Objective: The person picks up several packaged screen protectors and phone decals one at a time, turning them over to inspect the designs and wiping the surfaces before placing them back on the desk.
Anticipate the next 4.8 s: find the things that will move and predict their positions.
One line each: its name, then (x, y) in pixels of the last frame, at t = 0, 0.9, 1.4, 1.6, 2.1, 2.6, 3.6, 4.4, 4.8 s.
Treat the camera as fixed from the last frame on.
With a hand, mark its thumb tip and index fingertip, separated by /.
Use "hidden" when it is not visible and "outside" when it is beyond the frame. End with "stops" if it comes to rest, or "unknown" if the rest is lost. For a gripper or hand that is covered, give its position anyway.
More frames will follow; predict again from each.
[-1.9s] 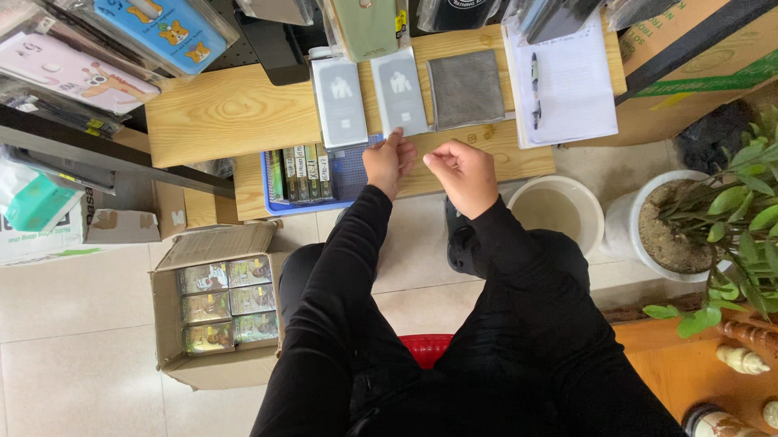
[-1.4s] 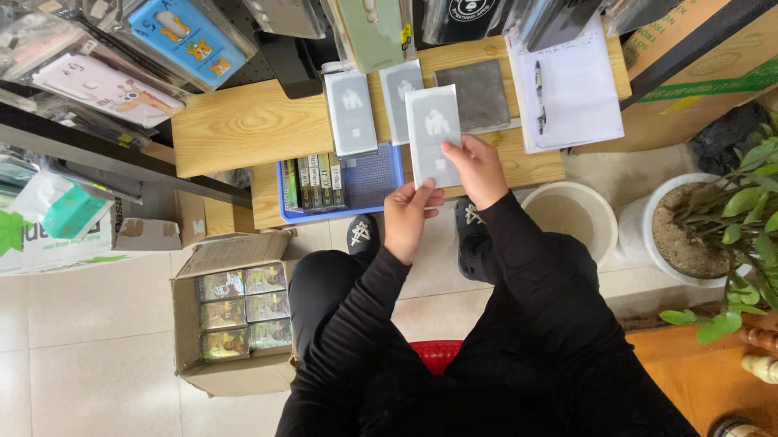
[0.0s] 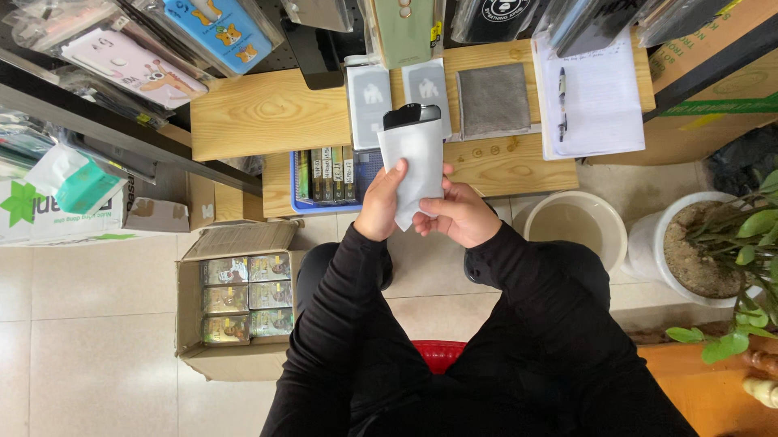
translucent white sleeve: (412, 170) (464, 224) (467, 227) (467, 227) (469, 233) (474, 244) (440, 200) (420, 197) (386, 176)
black screen protector with gorilla print: (412, 158) (473, 208) (476, 210) (478, 206) (492, 187) (528, 166) (440, 201) (427, 196) (392, 177)
left hand: (409, 166)/(437, 169) (461, 209)/(495, 217) (463, 209)/(498, 219) (466, 211)/(500, 221) (466, 211)/(506, 230) (469, 223)/(510, 238) (407, 176)/(472, 194) (392, 167)/(446, 167) (357, 160)/(410, 158)
right hand: (417, 209)/(418, 214) (501, 168)/(497, 173) (496, 170)/(496, 175) (499, 165)/(502, 170) (538, 132)/(492, 135) (592, 119)/(549, 111) (484, 173)/(468, 137) (434, 234)/(416, 184) (408, 280)/(382, 244)

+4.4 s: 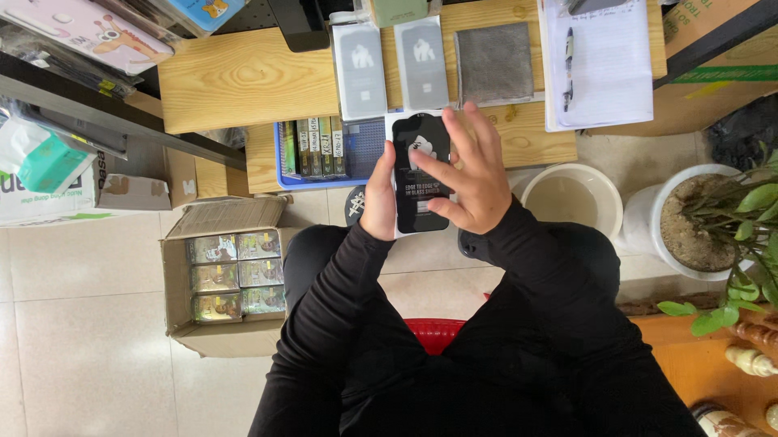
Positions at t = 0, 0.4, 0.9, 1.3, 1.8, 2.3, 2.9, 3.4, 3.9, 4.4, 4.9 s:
translucent white sleeve: (415, 174) (377, 150) (411, 167) (420, 169) (392, 155) (425, 179) (386, 150) (394, 155) (428, 182) (427, 179) (424, 172)
black screen protector with gorilla print: (422, 172) (384, 152) (415, 169) (423, 172) (395, 156) (431, 184) (391, 154) (396, 154) (433, 187) (432, 181) (428, 175)
left hand: (384, 140)/(443, 140) (345, 132)/(404, 130) (380, 138)/(439, 146) (393, 144)/(447, 158) (360, 128)/(419, 125) (409, 152)/(456, 167) (348, 122)/(409, 121) (358, 122)/(426, 126) (406, 148)/(444, 156) (412, 156)/(454, 144) (403, 149)/(439, 140)
right hand: (430, 215)/(411, 160) (402, 264)/(374, 225) (435, 212)/(406, 163) (457, 197)/(450, 130) (399, 246)/(371, 209) (455, 187)/(437, 127) (395, 264)/(366, 224) (398, 256)/(370, 218) (439, 206)/(414, 156) (456, 185)/(454, 122) (445, 180)/(438, 121)

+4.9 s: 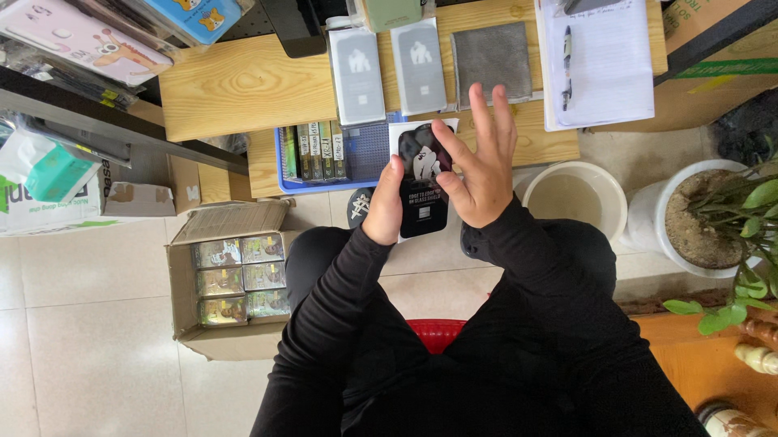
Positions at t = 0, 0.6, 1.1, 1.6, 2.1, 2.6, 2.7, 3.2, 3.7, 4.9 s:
translucent white sleeve: (421, 176) (415, 175) (411, 170) (395, 154) (355, 134) (332, 137) (334, 137) (346, 144) (354, 148) (358, 148)
black screen protector with gorilla print: (424, 180) (419, 178) (416, 183) (404, 178) (365, 158) (343, 148) (345, 146) (354, 148) (361, 151) (373, 152)
left hand: (399, 154)/(435, 144) (384, 152)/(440, 150) (381, 146)/(437, 155) (371, 135)/(410, 131) (318, 127)/(377, 109) (293, 132)/(331, 103) (291, 132)/(334, 102) (302, 135)/(351, 111) (307, 140)/(367, 116) (331, 119)/(379, 120)
right hand: (441, 185)/(433, 126) (455, 181)/(446, 121) (447, 185)/(436, 126) (434, 199)/(416, 142) (419, 228)/(395, 178) (416, 241)/(389, 193) (411, 235)/(392, 182) (391, 247)/(373, 200) (400, 233)/(383, 190) (407, 254)/(381, 214)

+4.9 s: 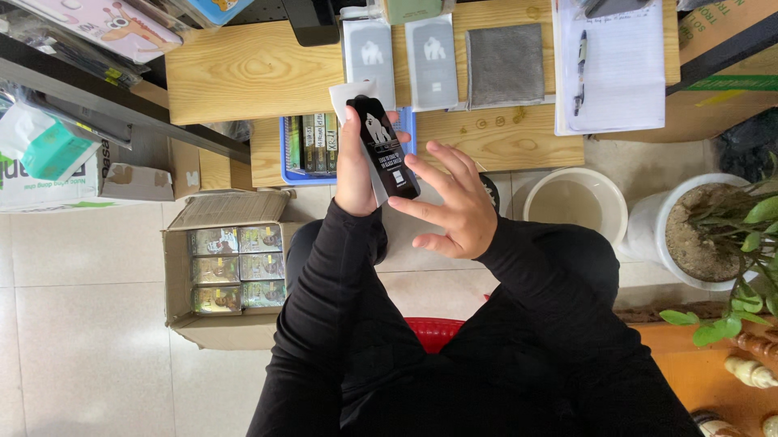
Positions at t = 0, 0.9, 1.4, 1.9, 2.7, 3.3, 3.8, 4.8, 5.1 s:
translucent white sleeve: (370, 142) (427, 175) (406, 153) (376, 137) (424, 168) stops
black screen protector with gorilla print: (384, 147) (436, 185) (420, 162) (488, 132) (476, 140) (475, 135) stops
left hand: (344, 111)/(392, 115) (458, 182)/(452, 127) (436, 153)/(401, 107) (385, 152)/(390, 112) (435, 167)/(445, 164) (429, 158)/(439, 155) stops
right hand: (415, 252)/(391, 210) (463, 193)/(436, 151) (418, 193)/(432, 132) (524, 145)/(470, 120) (519, 154)/(470, 122) (519, 143)/(464, 122) (519, 147)/(446, 146) (508, 143)/(459, 116) (508, 141)/(460, 118)

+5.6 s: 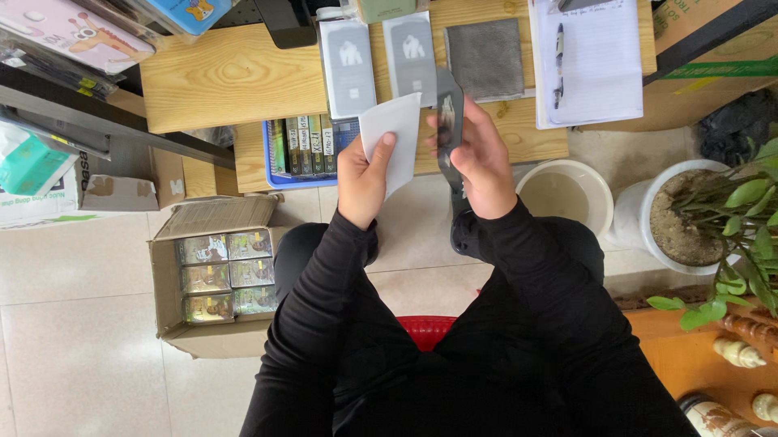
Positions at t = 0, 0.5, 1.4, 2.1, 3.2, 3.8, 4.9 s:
translucent white sleeve: (391, 142) (398, 137) (406, 149) (422, 166) (425, 166) (426, 168) (428, 143)
black screen protector with gorilla print: (450, 131) (502, 113) (501, 118) (457, 136) (425, 167) (426, 171) (428, 143)
left hand: (390, 135)/(397, 148) (399, 145)/(399, 147) (404, 169)/(416, 150) (427, 167)/(431, 160) (440, 167)/(436, 158) (439, 168)/(434, 158) (419, 155)/(388, 138)
right hand: (454, 156)/(457, 104) (480, 145)/(511, 84) (496, 126)/(561, 81) (442, 148)/(506, 95) (430, 163)/(441, 145) (432, 163)/(444, 149) (424, 153)/(470, 138)

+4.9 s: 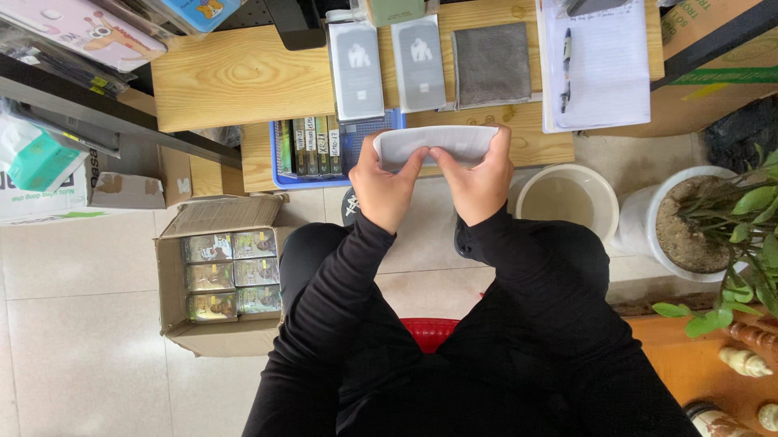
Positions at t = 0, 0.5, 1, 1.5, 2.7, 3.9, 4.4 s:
translucent white sleeve: (435, 146) (436, 135) (430, 133) (423, 136) (429, 136) (427, 113) (385, 103)
black screen protector with gorilla print: (435, 146) (436, 135) (430, 133) (423, 136) (429, 136) (427, 114) (386, 104)
left hand: (426, 157)/(396, 139) (402, 147)/(396, 129) (395, 142)/(394, 120) (370, 133)/(386, 120) (425, 149)/(395, 144) (376, 128)/(366, 111) (375, 124)/(361, 107)
right hand: (432, 155)/(477, 141) (451, 143)/(477, 134) (462, 141)/(470, 130) (458, 141)/(461, 131) (434, 148)/(465, 141) (469, 130)/(466, 130) (418, 161)/(415, 151)

